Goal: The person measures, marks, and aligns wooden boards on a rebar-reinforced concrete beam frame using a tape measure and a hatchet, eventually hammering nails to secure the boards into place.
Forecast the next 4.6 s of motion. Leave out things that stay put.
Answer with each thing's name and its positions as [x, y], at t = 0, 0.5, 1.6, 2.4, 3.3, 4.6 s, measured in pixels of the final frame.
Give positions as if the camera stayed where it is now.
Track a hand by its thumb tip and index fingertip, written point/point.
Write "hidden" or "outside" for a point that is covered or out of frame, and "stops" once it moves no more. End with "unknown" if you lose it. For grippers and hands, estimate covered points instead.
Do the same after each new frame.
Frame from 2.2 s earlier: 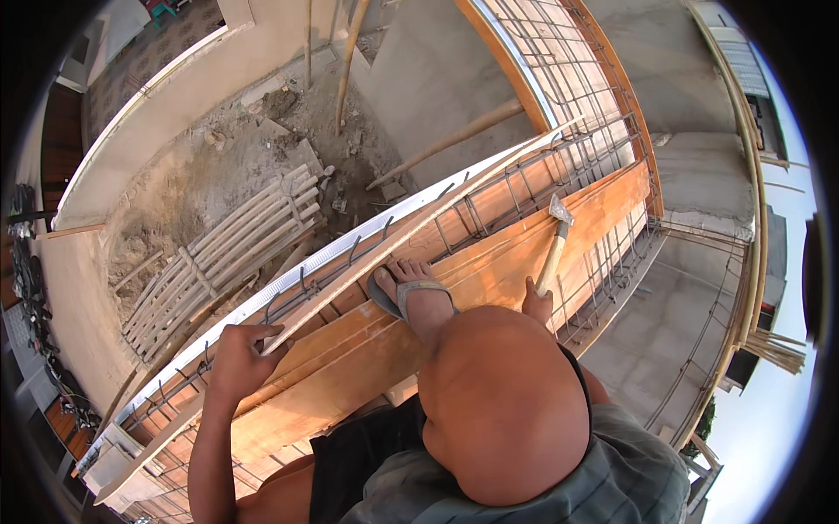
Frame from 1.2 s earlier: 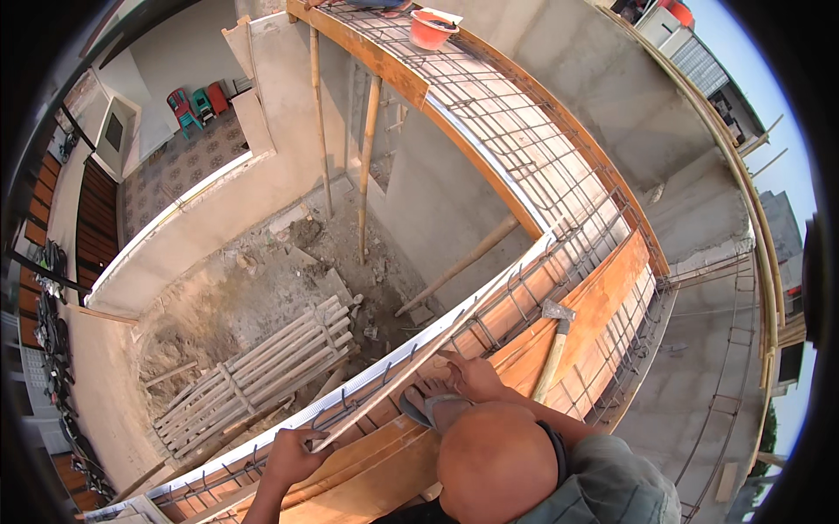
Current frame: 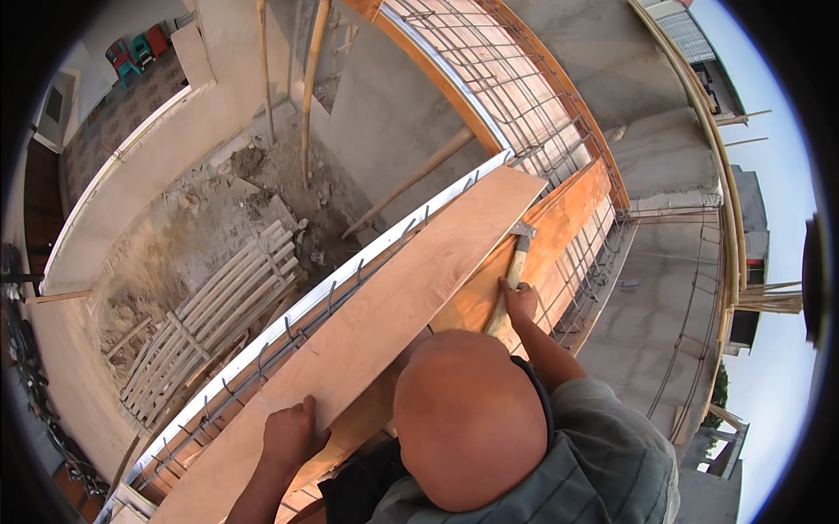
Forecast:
hatchet with wooden handle: [513, 274] [508, 255] [515, 255] [540, 309] [539, 283] [682, 312]
long pale plywood board: [367, 327] [318, 382] [308, 384] [342, 325] [332, 338] [324, 320]
left hand: [326, 432]/[308, 409] [332, 419]/[318, 399] [334, 416]/[320, 402] [318, 408]/[299, 397] [317, 403]/[303, 391] [324, 413]/[305, 389]
right hand: [500, 278]/[514, 290] [495, 264]/[505, 273] [504, 261]/[514, 278] [533, 284]/[532, 294] [552, 282]/[555, 267] [640, 298]/[632, 304]

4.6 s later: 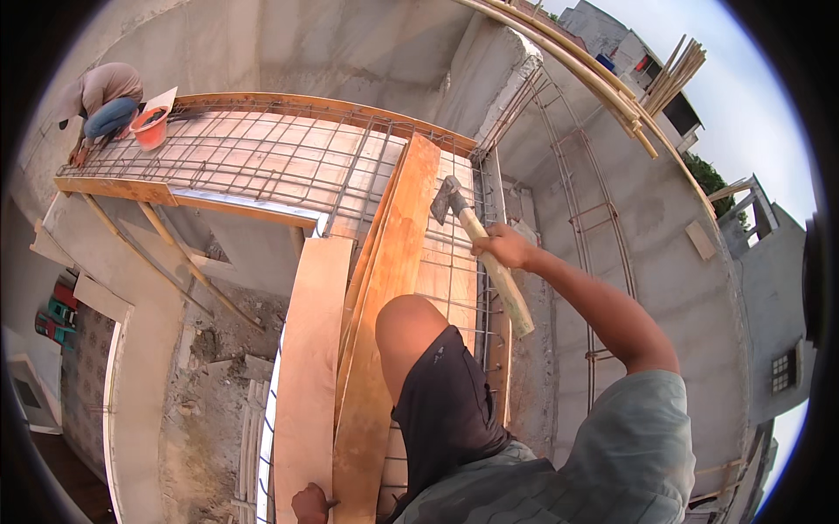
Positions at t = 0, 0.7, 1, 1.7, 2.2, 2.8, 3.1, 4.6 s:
hatchet with wooden handle: [485, 249] [612, 235] [601, 244] [625, 245] [613, 251] [626, 262] [620, 257] [524, 79]
long pale plywood board: [304, 439] [305, 468] [297, 437] [305, 371] [300, 386] [298, 396] [300, 396] [250, 414]
left hand: [341, 503]/[316, 495] [297, 505]/[264, 511] [218, 485]/[208, 498] [319, 345]/[315, 362] [300, 341]/[304, 363] [298, 347]/[302, 369] [300, 340]/[301, 362] [255, 26]/[260, 18]
right hand: [478, 250]/[483, 256] [609, 225]/[609, 233] [598, 235]/[599, 236] [619, 237]/[620, 245] [604, 253]/[607, 257] [617, 264]/[619, 269] [610, 258]/[613, 267] [520, 76]/[531, 91]

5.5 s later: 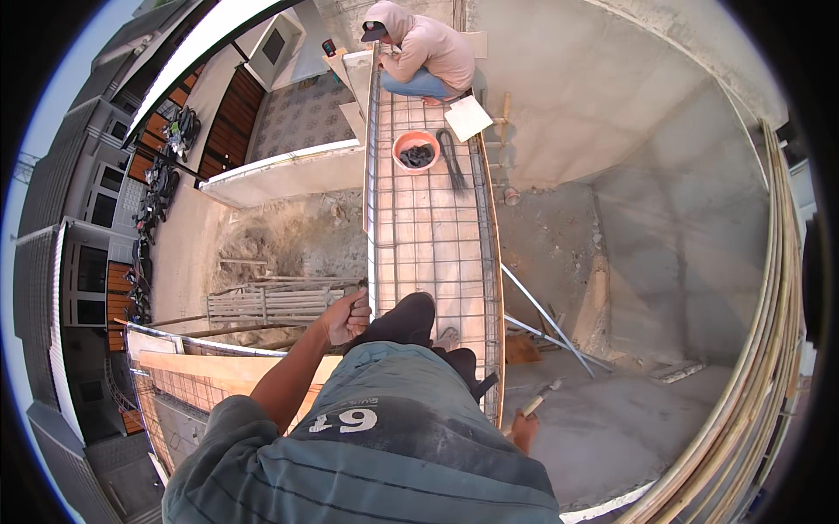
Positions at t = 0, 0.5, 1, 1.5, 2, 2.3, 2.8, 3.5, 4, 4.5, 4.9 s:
hatchet with wooden handle: [535, 402] [500, 259] [439, 160] [419, 139] [405, 125] [379, 153] [398, 226] [350, 314] [327, 360] [304, 398] [278, 396]
left hand: [366, 290]/[357, 306] [382, 233]/[382, 245] [355, 185]/[358, 199] [364, 225]/[380, 221] [426, 310]/[440, 297] [419, 361]/[436, 349] [404, 435]/[421, 431] [345, 511]/[355, 514] [311, 518]/[319, 521] [276, 487]/[279, 485] [277, 469]/[285, 470]
right hand: [517, 411]/[523, 413] [491, 266]/[501, 262] [450, 166]/[459, 162] [486, 140]/[492, 137] [399, 135]/[401, 130] [385, 162]/[390, 159] [411, 228]/[418, 219] [355, 325]/[364, 309] [327, 370]/[337, 356] [300, 410]/[307, 398] [276, 406]/[278, 393]

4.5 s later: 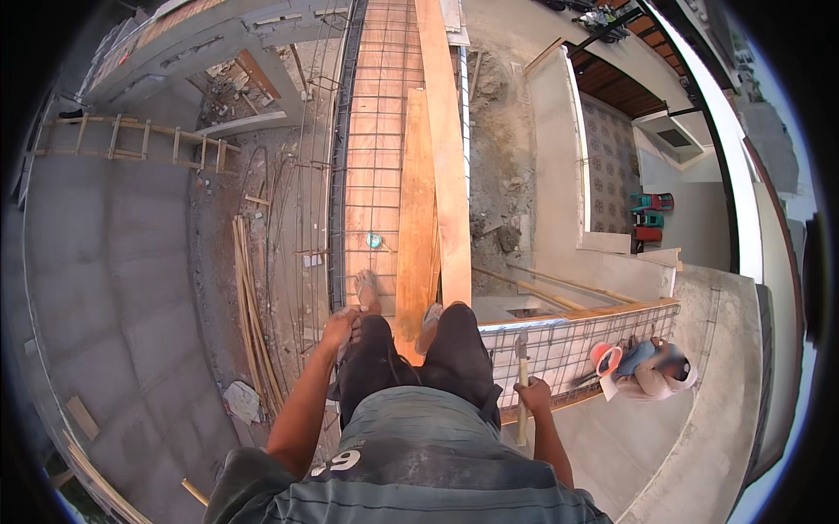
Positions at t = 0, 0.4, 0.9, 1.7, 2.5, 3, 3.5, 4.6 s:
hatchet with wooden handle: [523, 383] [492, 306] [428, 211] [424, 214] [418, 222] stops
long pale plywood board: [444, 124] [444, 124] [444, 124] [444, 124] [458, 179] [464, 163] [463, 156] [467, 176]
left hand: [355, 306]/[363, 313] [362, 275]/[367, 294] [395, 209]/[393, 222] [424, 204]/[413, 205] [378, 237]/[368, 233] [433, 206]/[423, 211] [465, 207]/[452, 210] [446, 205]/[438, 218]
right hand: [516, 384]/[522, 385] [483, 306]/[495, 307] [429, 226]/[438, 221] [426, 218]/[429, 222] [456, 182]/[462, 180] [454, 174]/[457, 178] [459, 175]/[457, 177] [463, 190]/[466, 197]

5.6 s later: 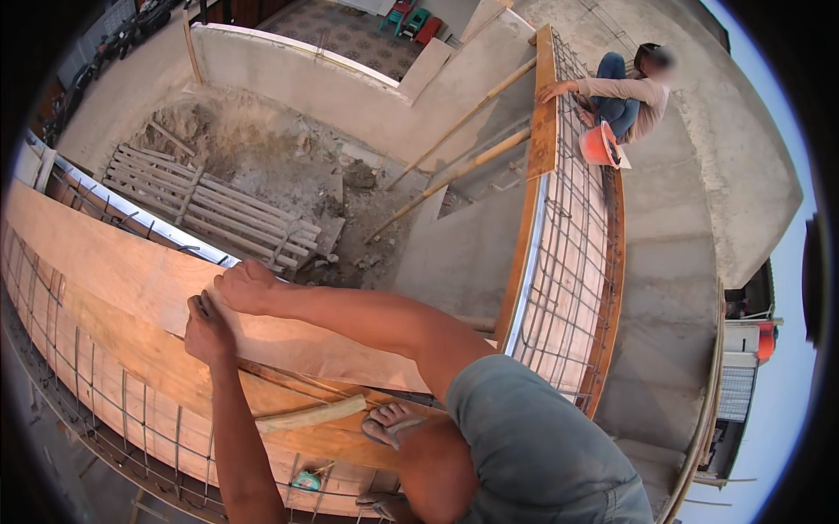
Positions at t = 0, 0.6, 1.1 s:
long pale plywood board: [177, 291] [192, 289] [144, 295]
left hand: [206, 294]/[203, 304] [214, 286]/[212, 296] [229, 308]/[223, 313]
right hand: [228, 294]/[232, 289] [229, 244]/[245, 240] [340, 259]/[346, 266]

